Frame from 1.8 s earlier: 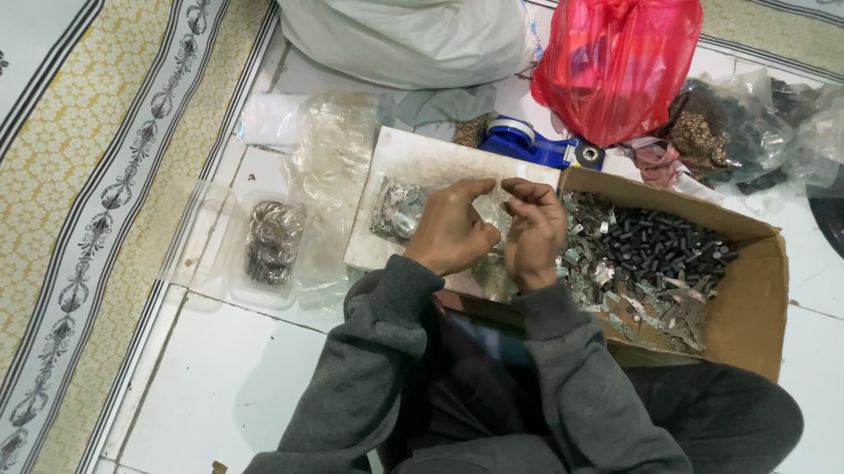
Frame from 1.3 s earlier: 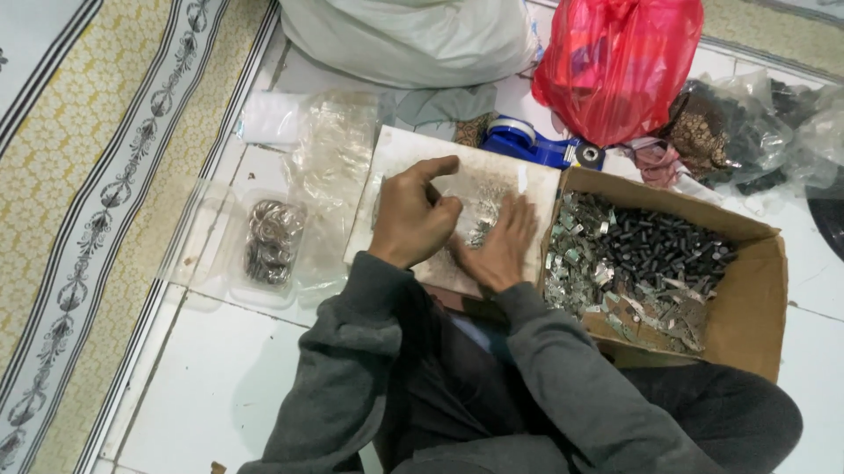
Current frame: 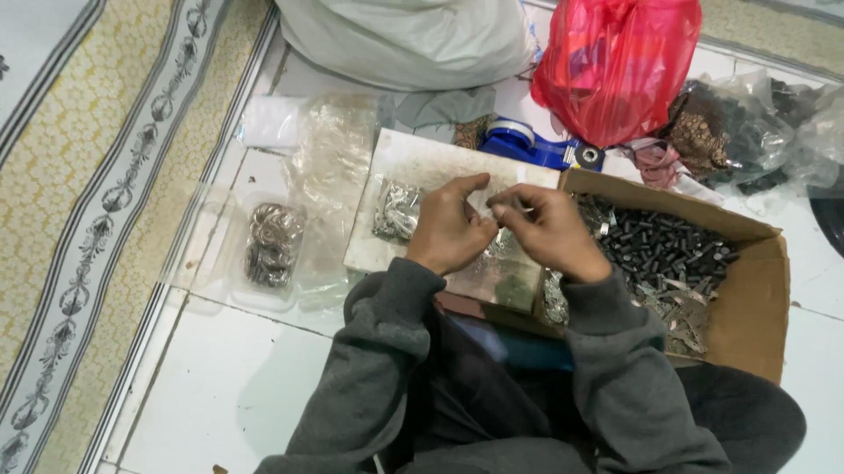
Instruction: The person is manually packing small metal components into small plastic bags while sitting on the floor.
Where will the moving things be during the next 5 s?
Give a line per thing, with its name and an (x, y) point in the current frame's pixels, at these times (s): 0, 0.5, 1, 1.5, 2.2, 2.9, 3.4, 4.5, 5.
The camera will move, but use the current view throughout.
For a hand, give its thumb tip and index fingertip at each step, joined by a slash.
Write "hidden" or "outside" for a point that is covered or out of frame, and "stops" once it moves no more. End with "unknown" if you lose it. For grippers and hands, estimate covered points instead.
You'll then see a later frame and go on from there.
small clear plastic bag: (406, 212) (401, 212) (385, 205) (378, 193) (381, 206) (391, 194) (387, 221) (384, 196) (379, 184)
bunch of small flat metal pieces: hidden hidden hidden hidden (484, 223) (491, 214) (498, 158) (394, 158) (394, 151)
left hand: (482, 224)/(485, 180) (469, 216)/(471, 169) (447, 199)/(451, 153) (349, 148)/(363, 112) (377, 149)/(397, 137) (375, 150)/(388, 137) (416, 175)/(428, 151) (377, 145)/(353, 141) (370, 109)/(337, 129)
right hand: (499, 213)/(494, 206) (500, 200)/(495, 196) (476, 201)/(462, 175) (379, 163)/(375, 167) (467, 238)/(500, 201) (483, 230)/(492, 218) (494, 161)/(504, 148) (390, 142)/(387, 139) (390, 124)/(389, 125)

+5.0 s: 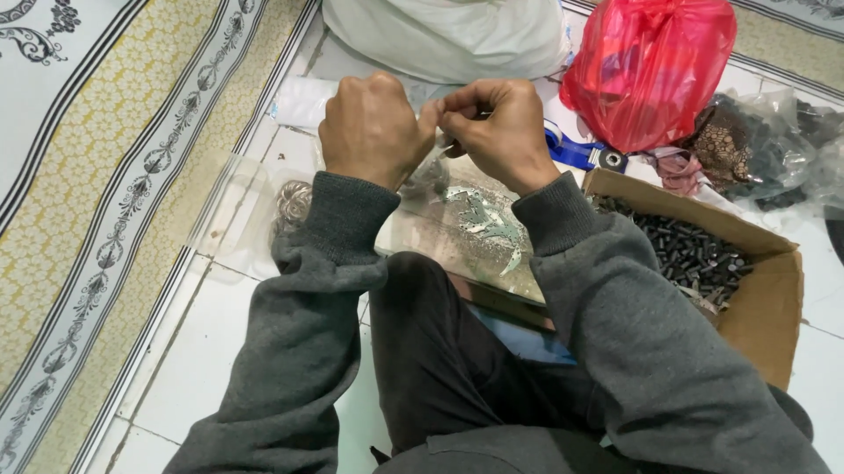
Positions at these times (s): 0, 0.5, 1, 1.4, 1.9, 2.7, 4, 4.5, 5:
small clear plastic bag: (426, 174) (422, 171) (423, 170) (425, 163) (429, 160) (445, 170) stops
bunch of small flat metal pieces: hidden hidden hidden hidden (482, 217) (485, 211) (558, 124) (469, 154) hidden
left hand: (425, 101)/(391, 117) (411, 107)/(377, 123) (385, 135)/(390, 139) (386, 130)/(392, 142) (393, 137)/(402, 124) (420, 150)/(431, 135) (439, 160)/(444, 136) (443, 158)/(444, 134) (436, 154)/(443, 131)
right hand: (444, 116)/(444, 117) (441, 116)/(444, 114) (464, 123)/(437, 120) (487, 107)/(474, 105) (460, 238)/(465, 226) (468, 210)/(485, 188) (582, 86)/(552, 83) (483, 103)/(486, 106) (557, 88)/(539, 106)

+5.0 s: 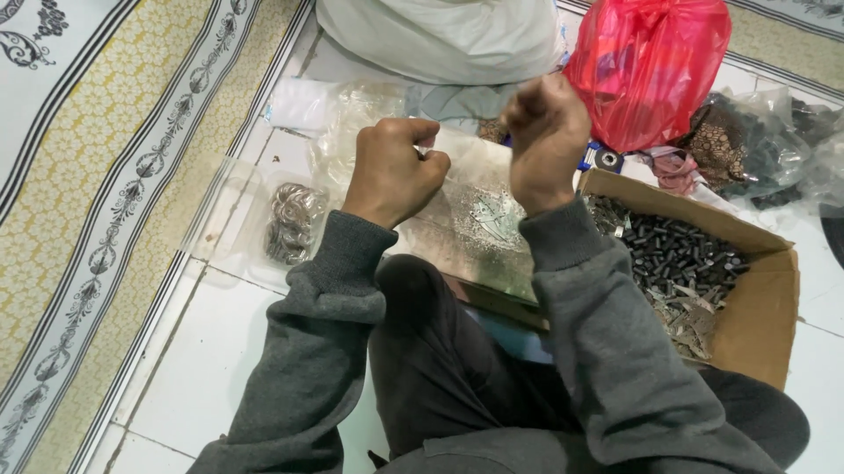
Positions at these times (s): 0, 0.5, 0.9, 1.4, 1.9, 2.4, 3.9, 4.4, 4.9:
small clear plastic bag: (435, 171) (443, 169) (446, 170) (446, 168) (446, 170) (441, 176) (444, 172) (452, 172) (458, 173)
bunch of small flat metal pieces: hidden (487, 213) (487, 213) (488, 221) (531, 154) hidden hidden hidden hidden
bunch of small flat metal pieces: hidden hidden hidden hidden hidden hidden (482, 231) (522, 163) hidden
right hand: (551, 84)/(532, 103) (479, 227)/(492, 206) (484, 229)/(497, 218) (487, 234)/(493, 227) (518, 171)/(527, 164) (442, 167)/(450, 151) (490, 244)/(493, 240) (495, 170)/(509, 162) (481, 169)/(476, 163)

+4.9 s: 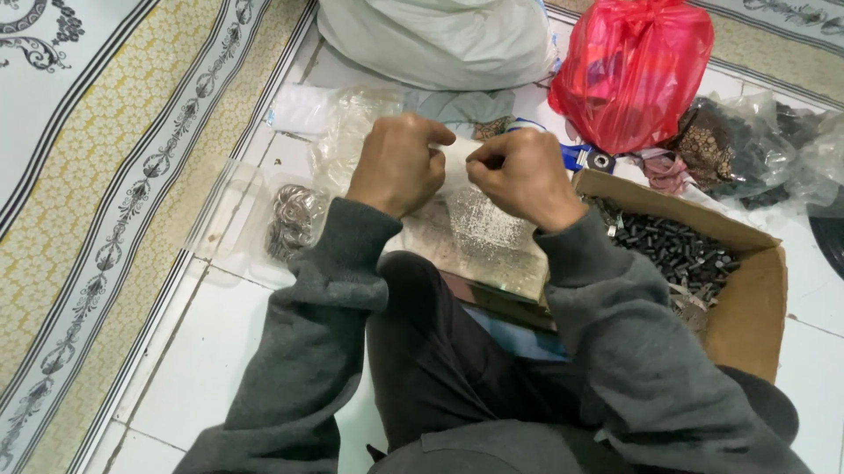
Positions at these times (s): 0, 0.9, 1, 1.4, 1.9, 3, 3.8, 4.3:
small clear plastic bag: (455, 171) (500, 167) (511, 174) (507, 245) (497, 242) (491, 234) stops
left hand: (429, 151)/(447, 137) (490, 135)/(476, 135) (493, 151)/(484, 158) (510, 293)/(501, 298) (482, 310)/(502, 265) (489, 271)/(487, 274) (488, 267)/(486, 260) (478, 255)/(476, 261)
right hand: (477, 167)/(473, 162) (547, 146)/(554, 145) (558, 165)/(565, 162) (548, 300)/(541, 292) (523, 306)/(537, 308) (507, 268)/(516, 270) (509, 268)/(517, 270) (515, 251)/(516, 249)

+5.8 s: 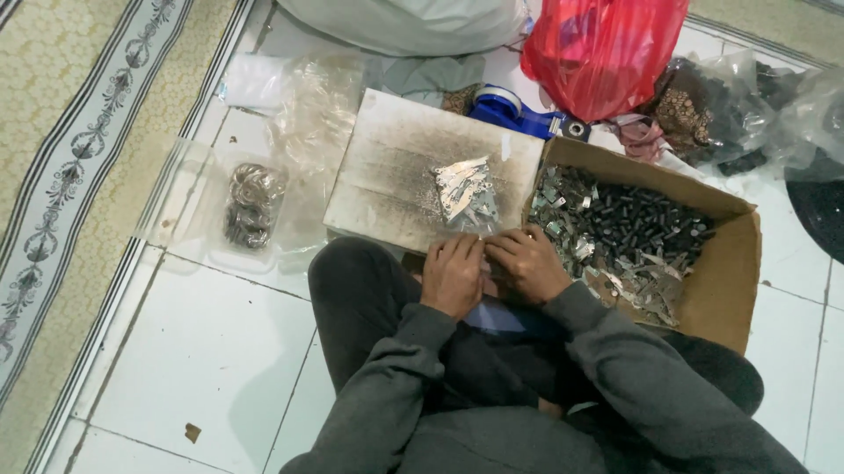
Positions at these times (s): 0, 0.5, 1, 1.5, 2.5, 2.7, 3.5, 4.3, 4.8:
small clear plastic bag: (466, 200) (471, 222) (471, 216) (472, 214) (467, 212) (467, 212) (471, 219) (462, 223) (470, 231)
left hand: (480, 270)/(483, 239) (465, 270)/(463, 254) (455, 227)/(452, 234) (459, 231)/(452, 225) (455, 219)/(431, 216) (459, 232)/(424, 216) (480, 258)/(468, 207) (464, 216)/(435, 202) (460, 205)/(441, 234)
right hand: (488, 269)/(486, 249) (496, 261)/(492, 252) (494, 235)/(499, 225) (496, 239)/(501, 232) (483, 238)/(476, 214) (482, 240)/(480, 211) (478, 250)/(475, 232) (479, 210)/(487, 196) (479, 209)/(483, 208)

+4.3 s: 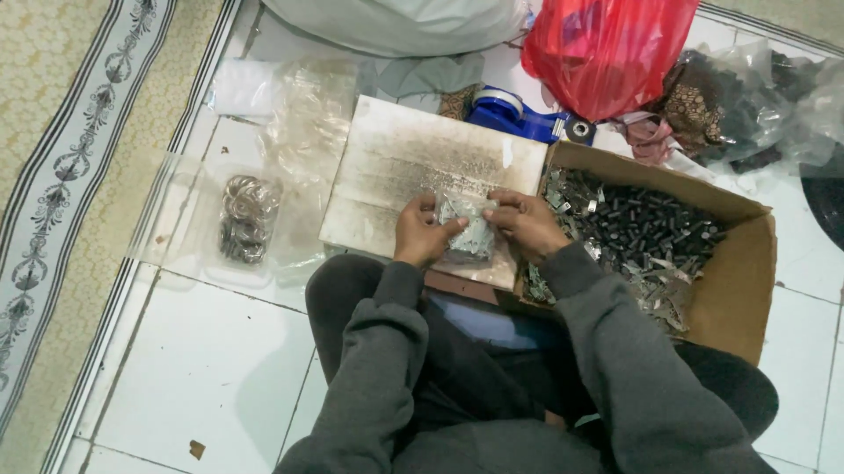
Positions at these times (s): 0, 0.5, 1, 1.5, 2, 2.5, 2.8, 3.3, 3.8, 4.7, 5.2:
small clear plastic bag: (466, 226) (474, 235) (469, 215) (470, 206) (486, 224) stops
strip of clear tape: hidden hidden hidden hidden hidden hidden (557, 136) (558, 154) (555, 153) (564, 149) (557, 199)
left hand: (467, 218)/(437, 203) (463, 208)/(444, 238) (473, 225)/(444, 223) (472, 219)/(437, 197) (512, 137)/(512, 120) (510, 131)/(525, 116) (525, 138)/(528, 121) (537, 150)/(542, 142) (536, 153)/(547, 142) (564, 146)/(554, 149) (567, 210)/(559, 214)
right hand: (483, 213)/(491, 197) (483, 211)/(487, 208) (489, 205)/(505, 201) (495, 231)/(508, 202) (567, 129)/(565, 113) (542, 143)/(541, 145) (564, 135)/(570, 146) (560, 155)/(571, 165) (554, 165)/(564, 170) (576, 182)/(569, 166) (543, 214)/(547, 208)

